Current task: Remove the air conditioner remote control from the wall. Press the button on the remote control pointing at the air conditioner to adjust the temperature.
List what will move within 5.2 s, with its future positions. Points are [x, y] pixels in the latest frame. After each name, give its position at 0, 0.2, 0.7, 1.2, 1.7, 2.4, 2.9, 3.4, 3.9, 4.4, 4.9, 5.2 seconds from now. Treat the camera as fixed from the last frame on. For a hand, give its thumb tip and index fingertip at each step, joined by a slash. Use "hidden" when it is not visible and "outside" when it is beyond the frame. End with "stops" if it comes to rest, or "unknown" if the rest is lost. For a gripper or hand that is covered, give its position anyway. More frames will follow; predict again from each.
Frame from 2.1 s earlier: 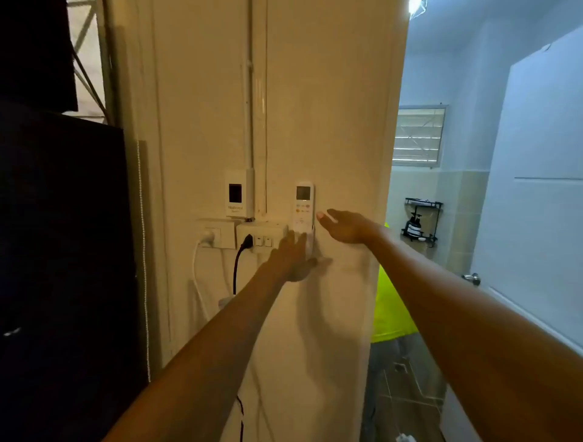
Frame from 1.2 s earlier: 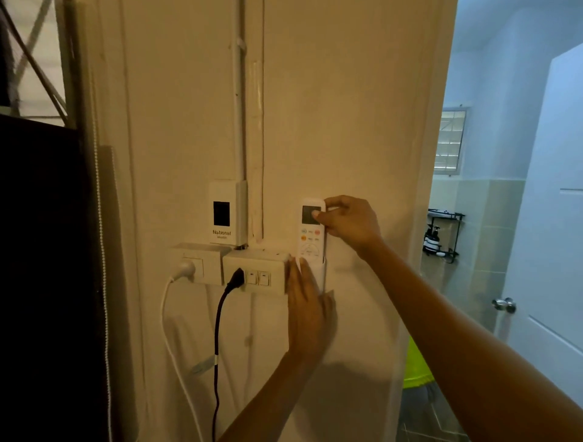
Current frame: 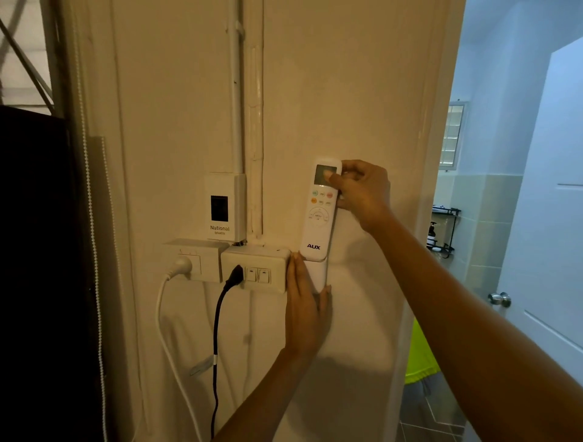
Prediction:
white AUX air conditioner remote: [321, 210] [326, 216] [318, 251] [326, 285] [294, 318] outside hidden hidden hidden hidden hidden hidden
left hand: [329, 284]/[296, 254] [328, 285]/[298, 253] [298, 262]/[307, 246] [317, 288]/[327, 273] [287, 344]/[293, 308] unknown
right hand: [324, 171]/[333, 168] [329, 179]/[336, 175] [320, 208]/[324, 206] [332, 231]/[331, 231] [293, 253]/[290, 246] outside unknown

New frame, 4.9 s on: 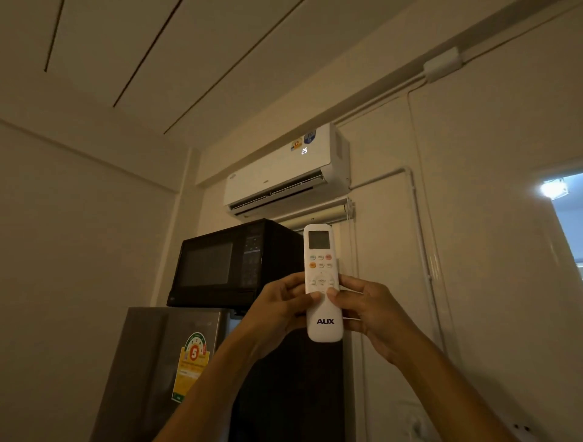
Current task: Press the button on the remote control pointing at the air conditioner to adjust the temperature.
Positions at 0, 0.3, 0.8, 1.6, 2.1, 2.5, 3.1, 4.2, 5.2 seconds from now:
white AUX air conditioner remote: [322, 282] [320, 284] [324, 289] [325, 292] [321, 293] [319, 292] [322, 292] [322, 291] [321, 296]
left hand: [315, 295]/[321, 273] [313, 296]/[319, 274] [319, 302]/[324, 281] [320, 306]/[324, 283] [316, 306]/[321, 284] [314, 305]/[318, 283] [317, 306]/[321, 283] [317, 304]/[321, 283] [317, 310]/[320, 288]
right hand: [327, 294]/[327, 272] [326, 295]/[322, 277] [332, 272]/[327, 277] [329, 273]/[328, 284] [324, 275]/[324, 287] [323, 274]/[322, 285] [326, 273]/[323, 284] [325, 272]/[322, 283] [325, 279]/[322, 290]

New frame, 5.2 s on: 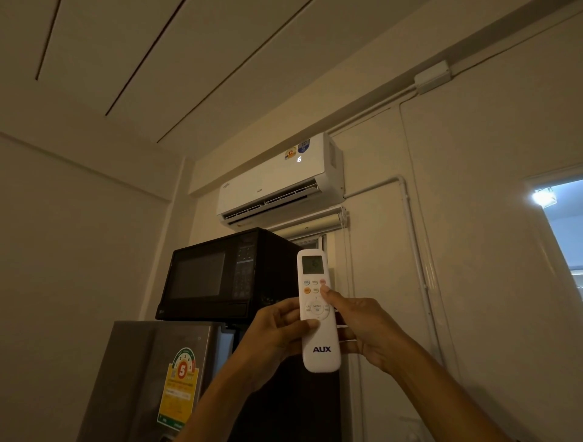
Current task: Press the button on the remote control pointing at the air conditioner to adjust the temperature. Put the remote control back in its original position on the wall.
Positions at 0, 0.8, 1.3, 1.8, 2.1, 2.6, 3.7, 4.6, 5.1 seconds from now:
white AUX air conditioner remote: [317, 308] [317, 309] [315, 319] [319, 348] [328, 401] outside outside [523, 400] [516, 412]
left hand: [312, 323]/[316, 300] [311, 324]/[315, 301] [309, 333]/[314, 310] [312, 365]/[317, 338] [324, 424]/[327, 388] outside outside outside outside
right hand: [321, 291]/[318, 301] [320, 289]/[316, 302] [322, 311]/[312, 309] [325, 365]/[318, 338] [336, 425]/[329, 385] outside outside [532, 420]/[527, 402] [524, 428]/[521, 411]

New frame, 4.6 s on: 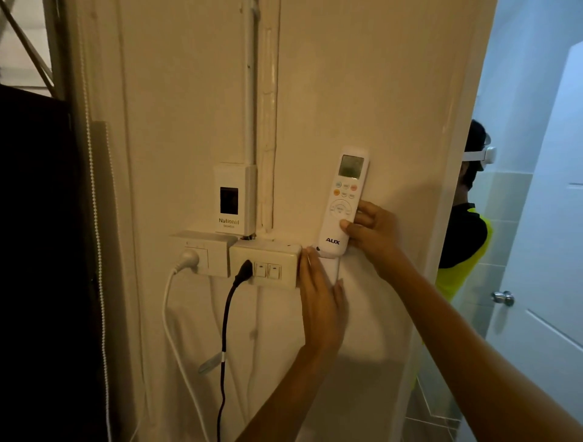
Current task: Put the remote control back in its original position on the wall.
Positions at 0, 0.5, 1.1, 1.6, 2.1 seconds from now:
white AUX air conditioner remote: [343, 202] [328, 217] [327, 227] [325, 237] [325, 236]
right hand: [343, 224]/[346, 204] [330, 234]/[335, 215] [327, 234]/[335, 227] [329, 244]/[336, 241] [409, 169]/[380, 183]

